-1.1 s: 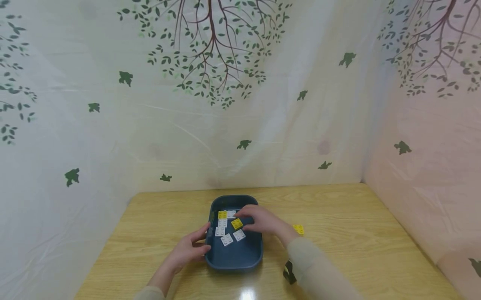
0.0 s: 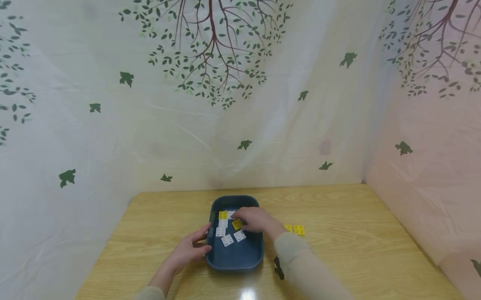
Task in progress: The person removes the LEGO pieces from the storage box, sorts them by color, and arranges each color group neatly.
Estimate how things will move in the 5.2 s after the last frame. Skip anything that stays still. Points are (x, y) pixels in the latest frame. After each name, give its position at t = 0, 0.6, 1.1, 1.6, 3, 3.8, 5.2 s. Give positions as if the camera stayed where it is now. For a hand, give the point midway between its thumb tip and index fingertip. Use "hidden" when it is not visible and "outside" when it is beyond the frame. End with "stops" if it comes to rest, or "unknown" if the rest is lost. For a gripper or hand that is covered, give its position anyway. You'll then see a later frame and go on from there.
yellow square LEGO brick: (237, 225) (234, 226) (234, 227) (234, 227) (231, 233) (234, 229) (277, 221)
right hand: (237, 224) (234, 224) (233, 225) (233, 228) (230, 235) (232, 230) (276, 222)

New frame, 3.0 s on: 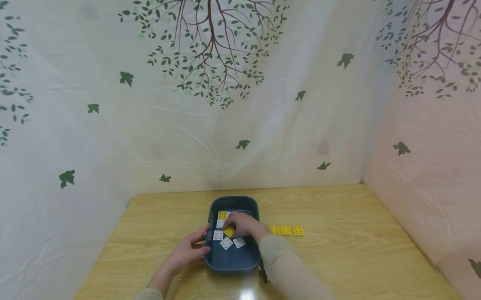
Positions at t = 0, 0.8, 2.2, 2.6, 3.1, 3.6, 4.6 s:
yellow square LEGO brick: (229, 232) (232, 227) (274, 220) (295, 221) (308, 227) stops
right hand: (228, 234) (230, 228) (274, 221) (295, 222) (308, 227) stops

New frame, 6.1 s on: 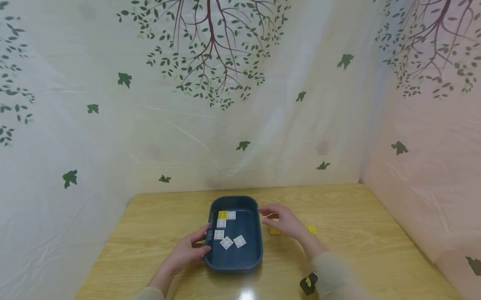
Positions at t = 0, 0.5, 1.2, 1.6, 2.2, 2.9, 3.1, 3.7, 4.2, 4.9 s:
white square LEGO brick: (221, 223) (221, 223) (221, 223) (220, 225) (219, 231) stops
right hand: (261, 215) (232, 221) (219, 233) (219, 239) (218, 238) (221, 216) (222, 215) (223, 214) (223, 219) (224, 223)

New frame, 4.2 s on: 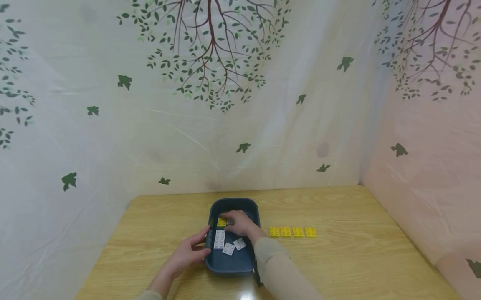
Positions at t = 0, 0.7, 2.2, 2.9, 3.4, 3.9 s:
yellow square LEGO brick: (222, 222) (222, 226) (220, 227) (226, 223) (236, 225) (251, 226)
right hand: (223, 222) (224, 226) (221, 227) (226, 222) (237, 223) (252, 224)

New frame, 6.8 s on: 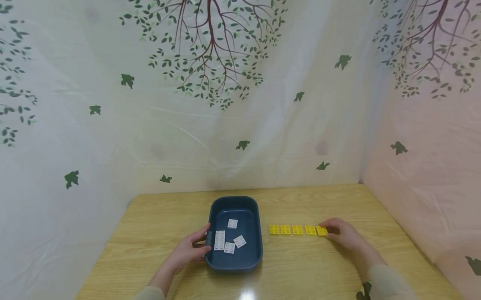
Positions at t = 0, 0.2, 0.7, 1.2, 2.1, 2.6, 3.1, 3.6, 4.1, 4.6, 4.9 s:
right hand: (323, 230) (323, 230) (322, 230) (322, 230) (293, 220) (257, 225) (233, 233) (223, 239) (224, 244) stops

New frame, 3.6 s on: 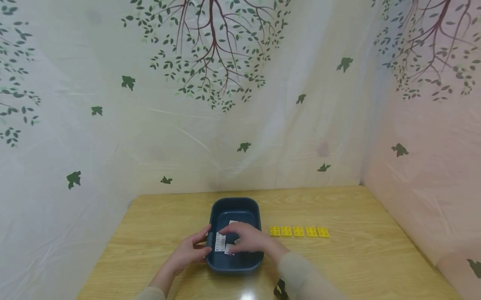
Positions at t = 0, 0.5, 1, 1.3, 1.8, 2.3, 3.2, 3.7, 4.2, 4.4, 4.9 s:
white square LEGO brick: (229, 249) (229, 249) (229, 249) (230, 250) (229, 249) (230, 250) (228, 251) (223, 244) (226, 236) (230, 234) (252, 230)
right hand: (224, 242) (226, 247) (228, 249) (228, 250) (230, 250) (229, 251) (227, 251) (223, 244) (226, 236) (230, 235) (251, 230)

